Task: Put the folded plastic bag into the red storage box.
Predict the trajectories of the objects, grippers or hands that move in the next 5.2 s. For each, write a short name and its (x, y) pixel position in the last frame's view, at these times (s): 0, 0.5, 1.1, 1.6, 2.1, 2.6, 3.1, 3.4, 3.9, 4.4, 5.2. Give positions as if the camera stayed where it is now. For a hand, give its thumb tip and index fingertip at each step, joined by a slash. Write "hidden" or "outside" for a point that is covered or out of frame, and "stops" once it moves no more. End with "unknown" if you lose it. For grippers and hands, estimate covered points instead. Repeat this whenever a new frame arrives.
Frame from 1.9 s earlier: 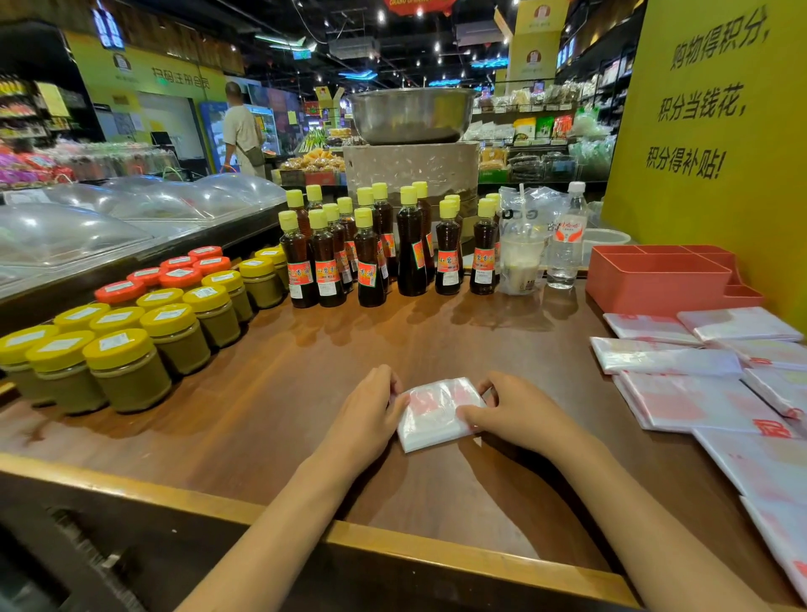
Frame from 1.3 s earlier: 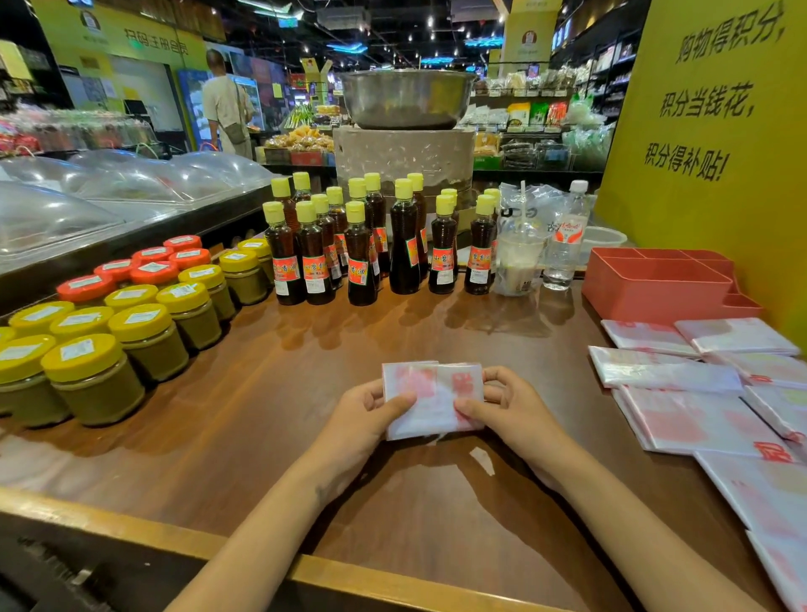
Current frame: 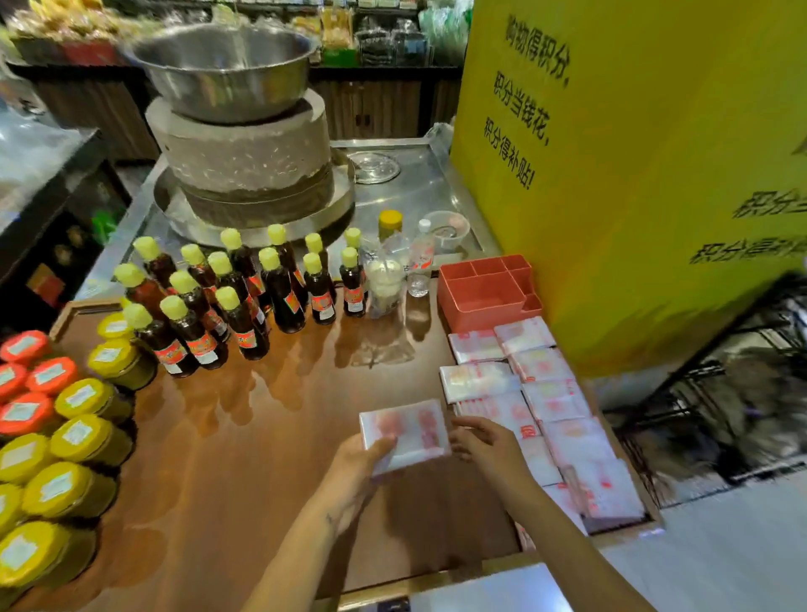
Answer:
folded white plastic bag with red print: (405, 435) (465, 449) (512, 436) (497, 357) (469, 295) (438, 301) (434, 304) (440, 299) (476, 280) (484, 293) (472, 303)
folded white plastic bag with red print: (603, 488) (603, 485) (606, 486) (608, 347) (528, 277) (479, 295) (469, 305) (475, 295) hidden hidden hidden
left hand: (399, 438)/(403, 431) (462, 448)/(465, 442) (512, 431)/(509, 426) (493, 353)/(492, 350) (466, 291)/(463, 291) (434, 297)/(431, 300) (430, 300)/(427, 304) (437, 294)/(434, 297) (474, 277)/(471, 279) (474, 290)/(458, 270) (472, 313)/(455, 277)
right hand: (456, 432)/(451, 421) (613, 482)/(615, 479) (604, 481)/(631, 489) (615, 351)/(606, 349) (535, 287)/(530, 285) (491, 300)/(488, 297) (481, 305)/(488, 302) (480, 286)/(480, 292) (487, 275)/(484, 271) (495, 290)/(495, 283) (482, 303)/(477, 308)

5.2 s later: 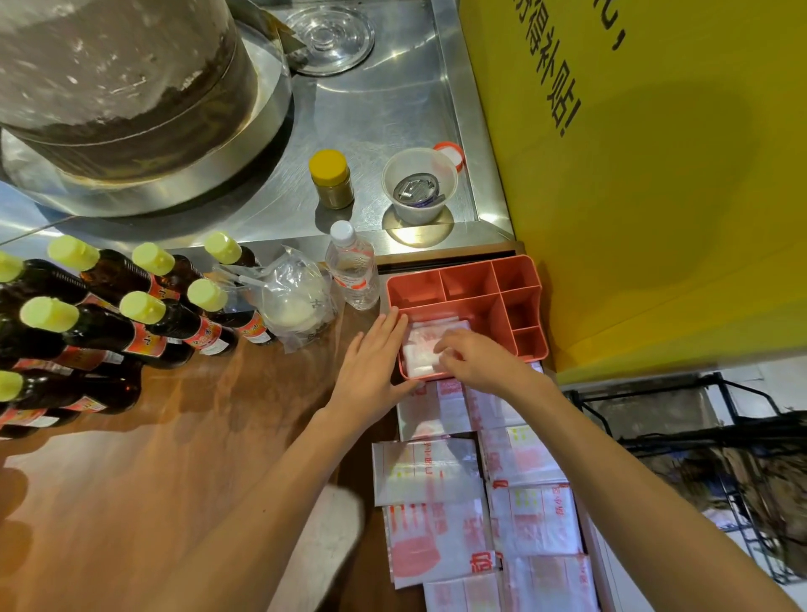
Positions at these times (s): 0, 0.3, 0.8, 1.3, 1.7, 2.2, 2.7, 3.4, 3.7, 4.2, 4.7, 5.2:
folded white plastic bag with red print: (550, 584) (550, 584) (550, 584) (550, 584) (540, 592) (566, 602) (550, 441) (442, 330) (442, 337) (446, 349) hidden hidden
folded plastic bag with red and yellow print: (535, 519) (535, 519) (535, 519) (535, 519) (535, 515) (503, 516) (425, 457) (368, 384) (377, 374) (380, 370) (430, 353) (441, 341)
left hand: (422, 378)/(402, 311) (423, 378)/(402, 310) (426, 417)/(426, 377) (487, 543)/(497, 554) (525, 528)/(503, 536) (488, 528)/(486, 528) (393, 473)/(398, 468) (336, 403)/(345, 394) (342, 390)/(352, 379) (349, 386)/(356, 374) (403, 363)/(404, 356) (423, 368)/(406, 309)
right hand: (443, 353)/(439, 352) (430, 354)/(432, 351) (543, 390)/(531, 367) (588, 550)/(585, 537) (557, 609)/(587, 597) outside/(601, 609) (578, 468)/(573, 451) (468, 331)/(465, 322) (457, 338)/(464, 329) (445, 326)/(448, 323) (469, 354)/(472, 335) (491, 331)/(479, 315)

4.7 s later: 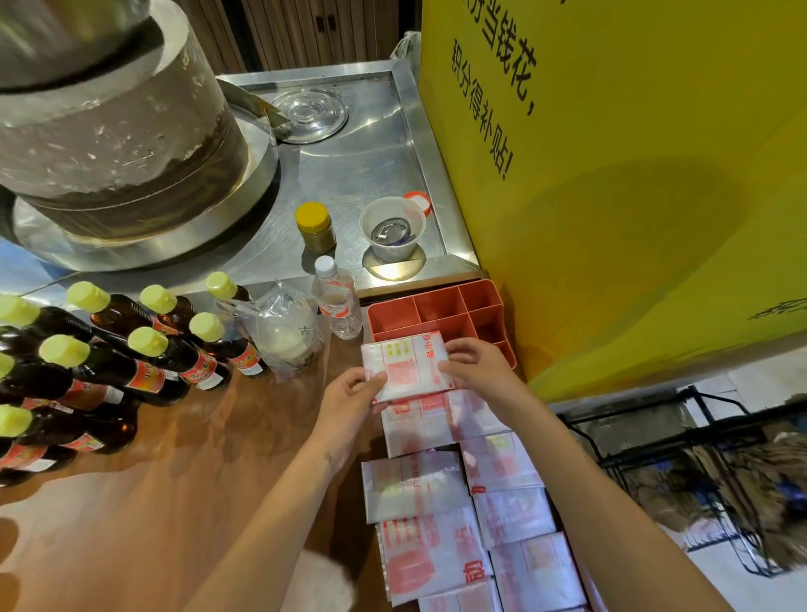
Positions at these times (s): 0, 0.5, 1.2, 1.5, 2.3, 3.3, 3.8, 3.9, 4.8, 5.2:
folded plastic bag with red and yellow print: (407, 366) (419, 358) (422, 368) (421, 368) (445, 369) (445, 369) (445, 369) (445, 369) hidden hidden
folded white plastic bag with red print: (498, 462) (498, 462) (498, 462) (498, 462) (498, 462) (524, 461) (518, 400) (504, 383) (418, 358) (419, 361)
folded white plastic bag with red print: (477, 414) (477, 414) (477, 414) (477, 414) (477, 414) (483, 413) (400, 384) (378, 385) (344, 380) (356, 380)
left hand: (383, 376)/(385, 370) (403, 382)/(385, 330) (404, 385)/(384, 333) (403, 385)/(384, 332) (455, 426)/(457, 417) (458, 418)/(460, 424) (366, 401)/(372, 388) (347, 400)/(353, 386) (314, 391)/(322, 382) (328, 391)/(334, 381)
right hand: (442, 364)/(444, 348) (462, 346)/(451, 333) (410, 370)/(410, 371) (412, 370)/(413, 369) (531, 438)/(538, 445) (556, 461)/(555, 453) (548, 402)/(544, 387) (536, 390)/(535, 376) (441, 351)/(440, 345) (428, 338)/(428, 326)

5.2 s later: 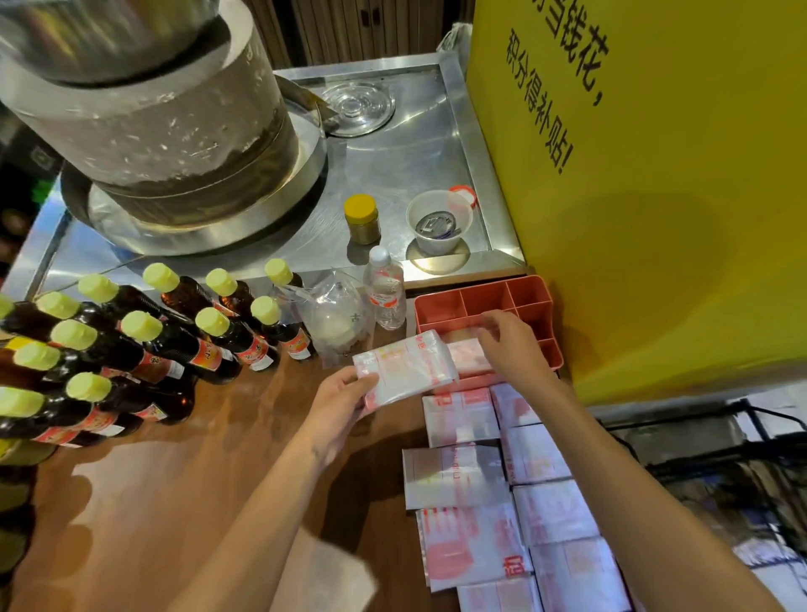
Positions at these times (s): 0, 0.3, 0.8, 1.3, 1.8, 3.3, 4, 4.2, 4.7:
folded white plastic bag with red print: (467, 353) (490, 342) hidden hidden hidden hidden hidden hidden hidden
folded white plastic bag with red print: (405, 368) (422, 368) (471, 342) (467, 351) (481, 347) stops
long folded plastic bag with red and yellow print: (454, 476) (454, 476) (454, 476) (454, 476) (454, 476) (447, 464) (449, 468) (429, 452) (426, 421)
left hand: (377, 377)/(383, 369) (398, 376)/(404, 367) (440, 359)/(433, 326) (449, 374)/(439, 328) (442, 378)/(434, 332) (451, 510)/(436, 487) (424, 468)/(428, 464) (401, 453)/(405, 447) (400, 425)/(404, 420)
right hand: (476, 331)/(476, 320) (455, 365)/(455, 352) (504, 340)/(497, 323) (508, 352)/(505, 332) (463, 364)/(461, 371) (587, 540)/(590, 503) (529, 410)/(549, 400) (520, 402)/(543, 393) (528, 392)/(543, 395)

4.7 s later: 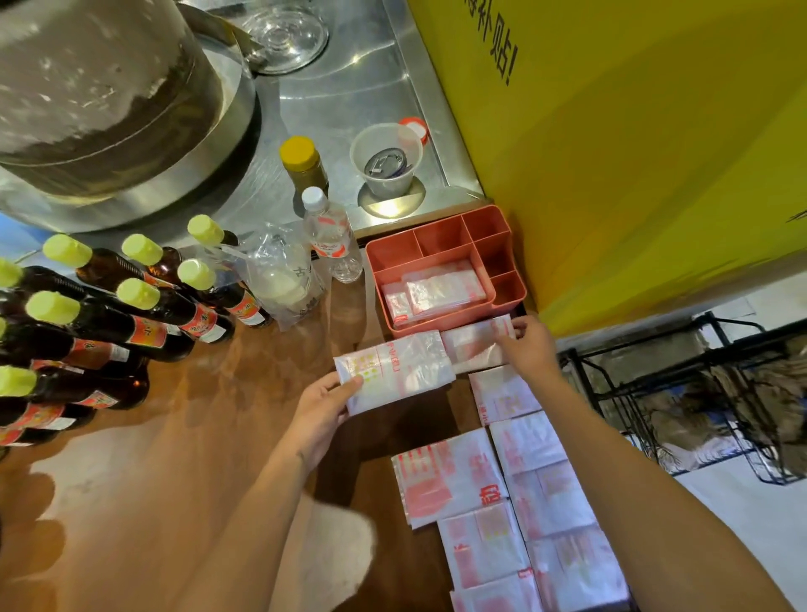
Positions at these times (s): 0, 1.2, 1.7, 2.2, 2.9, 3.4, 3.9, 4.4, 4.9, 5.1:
long folded plastic bag with red and yellow print: (395, 371) (346, 339) (355, 327) (371, 330) (427, 285) (419, 291) (428, 287) stops
folded white plastic bag with red print: (478, 343) (418, 295) (420, 291) (422, 287) hidden hidden hidden hidden hidden hidden
left hand: (363, 378)/(367, 372) (310, 351)/(318, 343) (318, 339)/(323, 330) (345, 334)/(349, 328) (392, 318)/(384, 285) (407, 339)/(403, 300) (400, 340)/(397, 297) (389, 358)/(377, 317) (402, 371)/(383, 369) (407, 374)/(399, 371)
right hand: (494, 329)/(509, 330) (432, 287)/(440, 267) (405, 291)/(405, 270) (400, 320)/(411, 300) (457, 271)/(467, 248) (443, 288)/(451, 273) (423, 310)/(422, 293) (447, 304)/(443, 278) (502, 396)/(534, 378) (490, 397)/(532, 375)

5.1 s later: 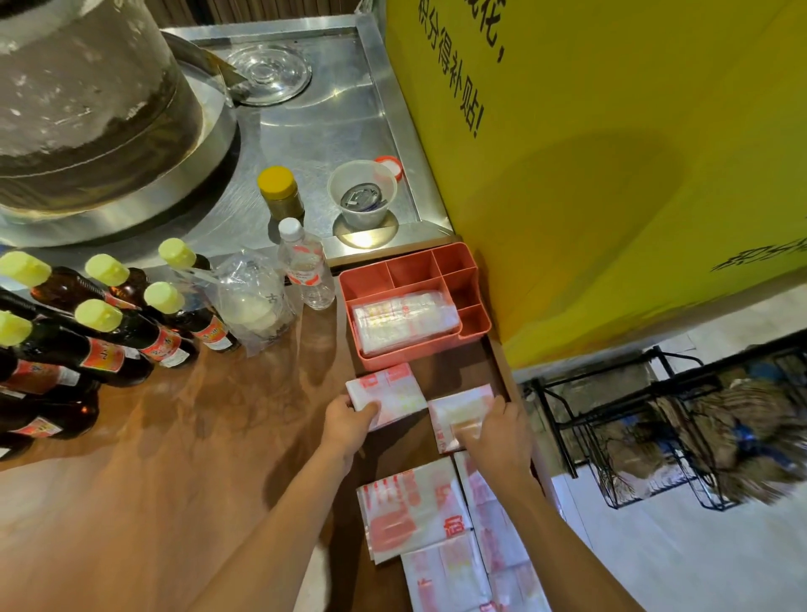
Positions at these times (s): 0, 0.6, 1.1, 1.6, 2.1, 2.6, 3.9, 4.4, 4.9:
folded white plastic bag with red lettering: (386, 396) (374, 405) (345, 381) (329, 349) (325, 339) (316, 331) (310, 333) (348, 319) (400, 311)
folded white plastic bag with red print: (463, 418) (462, 412) (458, 318) (415, 308) (420, 298) (465, 274) (408, 319) (430, 308) hidden
left hand: (375, 402)/(367, 399) (361, 402)/(362, 398) (318, 377)/(326, 365) (297, 346)/(307, 335) (285, 337)/(293, 328) (282, 334)/(289, 324) (285, 333)/(292, 324) (333, 323)/(338, 313) (379, 326)/(368, 309)
right hand: (456, 426)/(495, 404) (485, 406)/(488, 392) (485, 321)/(495, 285) (447, 308)/(435, 278) (451, 288)/(446, 273) (502, 266)/(492, 246) (378, 330)/(374, 329) (379, 311)/(390, 288) (429, 300)/(428, 276)

